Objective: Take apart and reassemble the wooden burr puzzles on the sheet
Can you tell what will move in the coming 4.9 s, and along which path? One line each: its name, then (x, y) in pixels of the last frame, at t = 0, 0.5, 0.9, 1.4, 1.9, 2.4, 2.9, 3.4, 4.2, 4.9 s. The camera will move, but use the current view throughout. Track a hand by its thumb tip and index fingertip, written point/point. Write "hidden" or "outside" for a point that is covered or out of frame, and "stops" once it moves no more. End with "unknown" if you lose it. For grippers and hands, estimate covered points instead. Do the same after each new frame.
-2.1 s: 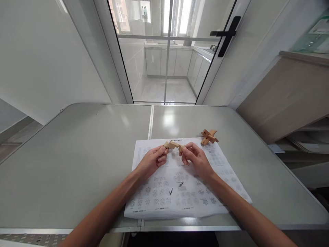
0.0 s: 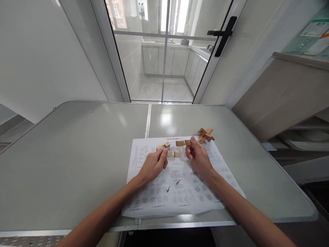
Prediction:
light notched wooden puzzle bar: (183, 143) (179, 147) (175, 152) (177, 154) (173, 152) (183, 144) (172, 146) (171, 148) (163, 144) (161, 147)
light notched wooden puzzle bar: (174, 154) (173, 164) (173, 164) (173, 164) (173, 164) (173, 164) (173, 164) (173, 164) (171, 164) (173, 155)
light notched wooden puzzle bar: (163, 146) (165, 145) (165, 145) (169, 150) (169, 155) (165, 141) (171, 145) (175, 145) (167, 142) (164, 148)
left hand: (167, 150)/(165, 164) (166, 154)/(163, 152) (164, 148)/(162, 150) (172, 153)/(170, 156) (173, 158)/(172, 151) (164, 144)/(168, 143) (169, 149)/(172, 149) (172, 151)/(171, 157) (163, 142)/(168, 149) (164, 144)/(166, 145)
right hand: (191, 137)/(190, 148) (187, 139)/(188, 149) (183, 143)/(180, 152) (184, 145)/(174, 150) (179, 147)/(175, 150) (189, 139)/(184, 137) (175, 150)/(177, 152) (172, 155)/(177, 157) (171, 157)/(173, 155) (172, 158)/(172, 157)

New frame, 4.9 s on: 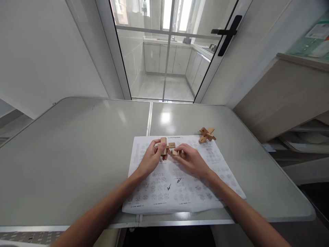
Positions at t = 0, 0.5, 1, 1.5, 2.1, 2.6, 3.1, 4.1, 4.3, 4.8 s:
light notched wooden puzzle bar: (163, 145) (168, 147) (170, 147) (171, 151) (172, 158) (172, 157) (177, 147) (195, 135) stops
light notched wooden puzzle bar: (176, 153) (181, 148) (176, 149) (175, 150) (173, 157) (173, 155) (178, 147) (195, 135) stops
light notched wooden puzzle bar: (168, 145) (166, 147) (168, 149) (169, 151) (169, 155) (169, 155) (176, 147) (195, 135) stops
left hand: (167, 142)/(168, 143) (170, 148)/(170, 143) (165, 144)/(168, 141) (178, 161)/(173, 143) (180, 171)/(177, 146) (181, 169)/(178, 147) (178, 159)/(170, 137) (175, 166)/(178, 168) (174, 165)/(177, 167) (174, 164)/(174, 167)
right hand: (174, 156)/(174, 155) (183, 145)/(183, 141) (180, 151)/(176, 145) (181, 151)/(174, 148) (177, 158)/(173, 153) (179, 153)/(175, 156) (183, 144)/(182, 154) (178, 150)/(178, 152) (178, 151)/(179, 152) (185, 143)/(189, 151)

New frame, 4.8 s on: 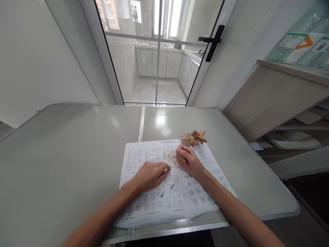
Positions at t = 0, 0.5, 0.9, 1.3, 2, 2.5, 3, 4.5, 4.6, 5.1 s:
brown slotted wooden puzzle slat: (198, 137) (198, 137) (198, 137) (198, 137) (198, 137) (198, 136) (198, 137) (164, 158) stops
brown slotted wooden puzzle slat: (198, 137) (198, 137) (198, 137) (198, 137) (198, 137) (198, 136) (198, 137) (165, 160) stops
brown slotted wooden puzzle slat: (198, 137) (198, 137) (198, 137) (198, 137) (198, 137) (198, 136) (198, 137) (161, 159) stops
left hand: (167, 171)/(168, 173) (167, 171)/(168, 173) (167, 171)/(168, 173) (167, 171)/(168, 173) (167, 170)/(168, 172) (166, 171)/(168, 173) (167, 170)/(169, 170) (172, 174)/(166, 148) stops
right hand: (176, 149)/(181, 156) (180, 146)/(189, 156) (183, 145)/(192, 155) (194, 137)/(197, 152) (208, 132)/(205, 148) (206, 133)/(206, 148) (195, 137)/(195, 154) (170, 154)/(170, 157) (170, 154)/(170, 157) (170, 155)/(168, 159)

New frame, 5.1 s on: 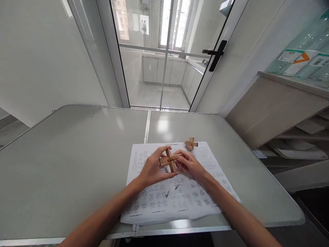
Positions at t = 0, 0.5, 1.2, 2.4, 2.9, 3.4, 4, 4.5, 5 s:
brown slotted wooden puzzle slat: (171, 160) (170, 159) (170, 159) (170, 155) (171, 153) (178, 149) (174, 155) hidden hidden
brown slotted wooden puzzle slat: (167, 161) (168, 161) (168, 161) (166, 158) (167, 158) (170, 158) (166, 152) (168, 152) (173, 156)
left hand: (177, 175)/(172, 149) (171, 168)/(172, 146) (178, 173)/(171, 150) (177, 170)/(169, 148) (177, 170)/(167, 146) (179, 177)/(170, 148) (175, 164)/(164, 144) (175, 166)/(166, 145) (181, 180)/(171, 150)
right hand: (176, 155)/(173, 159) (173, 160)/(171, 156) (176, 158)/(174, 160) (171, 164)/(169, 157) (175, 162)/(171, 152) (185, 148)/(181, 150) (177, 153)/(176, 154) (172, 163)/(171, 160) (174, 161)/(175, 165)

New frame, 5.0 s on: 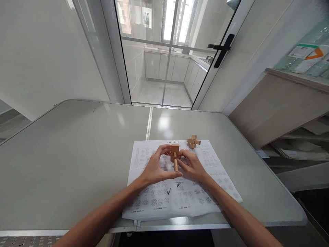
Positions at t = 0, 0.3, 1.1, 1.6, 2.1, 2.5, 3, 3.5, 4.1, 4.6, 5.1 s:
brown slotted wooden puzzle slat: hidden hidden (174, 152) (174, 152) (174, 152) (171, 154) (172, 165) (155, 147) (148, 146) stops
brown slotted wooden puzzle slat: (176, 163) (175, 163) (173, 157) (170, 148) (173, 162) (171, 162) (171, 171) (155, 153) (148, 153) stops
brown slotted wooden puzzle slat: (175, 152) (174, 152) (183, 157) (189, 147) (179, 145) (172, 148) (173, 158) (151, 142) (144, 142) stops
left hand: (182, 177)/(172, 147) (182, 176)/(172, 146) (177, 158)/(173, 168) (170, 150)/(167, 159) (172, 159)/(166, 162) (171, 158)/(167, 149) (180, 182)/(181, 161) (163, 152)/(156, 143) (174, 168)/(174, 170) (167, 158)/(166, 159) (168, 158)/(165, 162)
right hand: (175, 158)/(176, 161) (175, 157)/(176, 160) (186, 153)/(174, 154) (190, 143)/(185, 146) (183, 148)/(179, 141) (179, 151)/(174, 146) (179, 151)/(175, 149) (178, 151)/(175, 150) (179, 151)/(176, 155) (186, 143)/(188, 135) (186, 142)/(187, 137)

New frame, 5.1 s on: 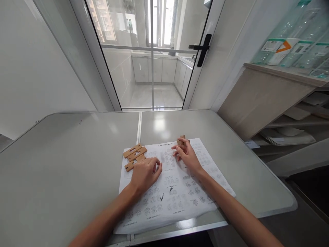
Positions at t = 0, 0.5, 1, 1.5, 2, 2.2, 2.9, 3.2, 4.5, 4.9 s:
light notched wooden puzzle bar: (181, 141) (165, 154) (161, 160) (159, 162) (160, 162) (160, 162) (163, 161) (163, 163) (161, 157) (162, 157)
light notched wooden puzzle bar: (181, 141) (167, 155) (161, 160) (159, 163) (160, 161) (160, 161) (163, 160) (163, 162) (161, 158) (158, 158)
light notched wooden puzzle bar: (181, 141) (165, 154) (160, 159) (159, 162) (159, 163) (159, 163) (162, 161) (162, 163) (160, 157) (156, 158)
left hand: (160, 164)/(158, 168) (167, 167)/(161, 148) (168, 168)/(160, 154) (166, 166)/(159, 160) (168, 168)/(159, 155) (169, 170)/(161, 155) (169, 168)/(162, 152) (169, 171)/(163, 156) (166, 165)/(164, 151) (167, 168)/(163, 150)
right hand: (176, 145)/(177, 140) (174, 151)/(174, 159) (168, 157)/(166, 157) (166, 165)/(165, 161) (166, 161)/(164, 160) (166, 161)/(165, 160) (169, 158)/(168, 158) (169, 160)/(167, 159) (169, 159)/(168, 155) (166, 167)/(165, 150)

